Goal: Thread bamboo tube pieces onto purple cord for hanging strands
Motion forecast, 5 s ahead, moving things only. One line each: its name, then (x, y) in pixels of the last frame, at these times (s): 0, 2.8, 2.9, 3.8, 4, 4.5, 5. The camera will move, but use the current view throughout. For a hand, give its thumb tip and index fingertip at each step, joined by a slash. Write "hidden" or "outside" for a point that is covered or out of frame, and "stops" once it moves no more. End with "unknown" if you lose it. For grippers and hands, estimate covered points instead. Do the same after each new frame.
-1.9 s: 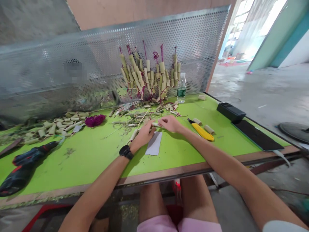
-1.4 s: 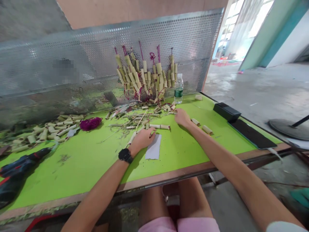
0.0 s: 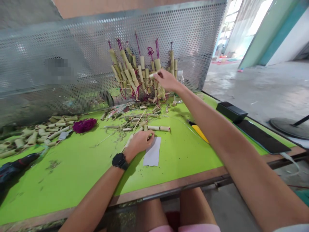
wide bamboo tube: (200, 95) hidden (198, 102) (161, 135) (163, 136) (165, 132) (159, 133)
short bamboo tube: (154, 75) hidden hidden hidden (150, 131) (145, 125) (145, 125)
left hand: (152, 136)/(153, 138) (153, 136)/(153, 137) (152, 138)/(151, 135) (151, 127)/(149, 120) (155, 132)/(154, 125) (150, 126)/(150, 129) (152, 127)/(154, 133)

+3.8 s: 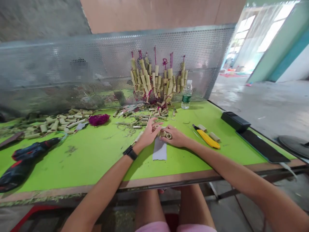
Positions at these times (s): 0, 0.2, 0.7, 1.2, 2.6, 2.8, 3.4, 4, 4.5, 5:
white paper piece: (160, 150) (160, 150) (160, 150) (160, 150) (160, 150) (160, 150) (155, 154) (153, 151) stops
wide bamboo tube: (168, 136) (171, 136) (173, 133) (167, 134) (175, 142) stops
short bamboo tube: hidden (159, 131) (155, 125) (155, 125) (166, 132) (167, 132) (171, 137) stops
left hand: (160, 127)/(158, 121) (163, 132)/(163, 126) (159, 127)/(159, 129) (161, 128)/(162, 133) (167, 136)/(165, 130) (168, 136)/(167, 130) (171, 143)/(172, 133) (160, 133)/(158, 135) (164, 131)/(164, 127) (164, 130)/(163, 125)
right hand: (161, 139)/(161, 135) (161, 140)/(161, 136) (165, 137)/(162, 131) (165, 138)/(162, 132) (176, 141)/(175, 139) (177, 139)/(173, 135) (174, 141)/(174, 137) (176, 134)/(172, 129) unknown

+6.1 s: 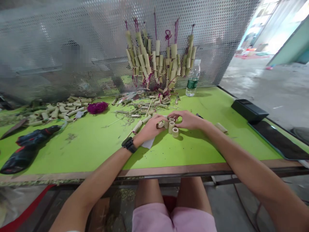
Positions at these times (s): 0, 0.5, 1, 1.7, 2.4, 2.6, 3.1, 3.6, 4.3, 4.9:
short bamboo tube: (171, 127) (171, 127) (171, 127) (171, 127) (171, 125) (168, 120) (164, 115) (171, 123) (180, 128) (180, 128)
longer bamboo tube: (222, 128) (223, 127) (224, 125) (181, 121) (179, 120) (179, 120) (177, 123) (179, 122) (176, 115) (176, 114)
left hand: (165, 127)/(168, 123) (165, 125)/(167, 120) (160, 125)/(158, 126) (165, 125)/(165, 121) (171, 127)/(170, 125) (167, 119)/(166, 118) (163, 114)/(162, 107) (166, 119)/(170, 119) (167, 125)/(169, 120) (168, 127)/(168, 121)
right hand: (172, 126)/(167, 121) (188, 111)/(181, 109) (215, 129)/(215, 127) (178, 125)/(182, 121) (174, 127)/(172, 120) (174, 126)/(173, 122) (170, 129)/(172, 126) (170, 127)/(169, 125) (171, 118)/(173, 119) (171, 117)/(172, 118)

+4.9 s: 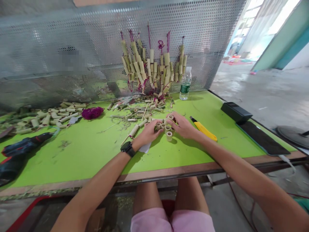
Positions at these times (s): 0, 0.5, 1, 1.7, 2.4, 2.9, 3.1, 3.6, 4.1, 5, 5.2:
wide bamboo tube: (169, 136) (169, 136) (169, 136) (169, 136) (169, 136) (169, 131) (168, 130) (166, 126) (166, 120) (161, 126) (160, 127)
longer bamboo tube: (170, 118) (167, 121) (167, 120) (168, 121) (176, 114) (177, 114) (179, 112) (182, 114) stops
left hand: (164, 130)/(163, 125) (164, 130)/(164, 127) (166, 131)/(166, 127) (166, 132)/(165, 129) (166, 135)/(165, 129) (170, 134)/(168, 129) (169, 133)/(168, 130) (165, 129)/(163, 127) (163, 123)/(159, 119) (166, 128)/(164, 122) (165, 129)/(163, 126)
right hand: (167, 120)/(167, 121) (164, 123)/(167, 126) (163, 123)/(168, 126) (164, 124)/(169, 126) (169, 116)/(173, 120) (172, 115)/(175, 119) (175, 114)/(178, 117) (177, 117)/(180, 117) (169, 120)/(169, 121) (166, 128)/(164, 124) (166, 127)/(166, 126)

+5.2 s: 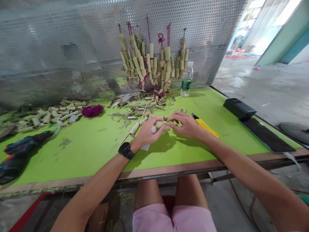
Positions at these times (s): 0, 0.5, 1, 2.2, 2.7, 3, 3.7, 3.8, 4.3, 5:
purple cord bundle: (93, 111) (93, 111) (93, 111) (90, 92) (134, 99) (132, 95) (141, 98) (140, 98) (143, 97) (146, 100)
wide bamboo tube: (161, 124) (161, 136) (160, 139) stops
left hand: (165, 127)/(164, 124) (171, 144)/(159, 141) (137, 114)/(130, 122) (85, 77)/(86, 74) (129, 84)/(134, 86) (127, 86)/(128, 88) (151, 83)/(148, 84) (152, 85)/(149, 84) (148, 79)/(147, 82) (147, 84)/(147, 84)
right hand: (167, 124)/(167, 123) (170, 127)/(171, 125) (171, 117)/(172, 115) (133, 96)/(134, 97) (141, 86)/(138, 86) (146, 82)/(146, 86) (145, 72)/(150, 78) (146, 72)/(150, 79) (149, 88)/(149, 88) (148, 81)/(150, 86)

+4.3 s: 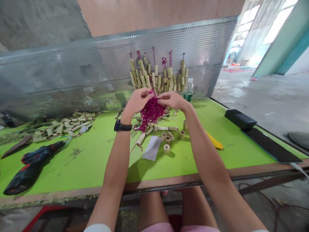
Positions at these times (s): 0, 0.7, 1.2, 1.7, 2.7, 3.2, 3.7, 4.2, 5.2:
left hand: (155, 95)/(153, 97) (154, 99)/(154, 99) (154, 98)/(153, 98) (153, 103)/(157, 98) (150, 93)/(151, 91) (151, 93)/(152, 91) (151, 93)/(152, 95) (154, 90)/(151, 93) (155, 96)/(152, 99)
right hand: (156, 102)/(156, 102) (155, 97)/(156, 100) (155, 97)/(155, 100) (157, 95)/(156, 95) (162, 87)/(162, 88) (152, 101)/(152, 102) (152, 98)/(154, 99) (153, 102)/(154, 102) (152, 94)/(157, 93)

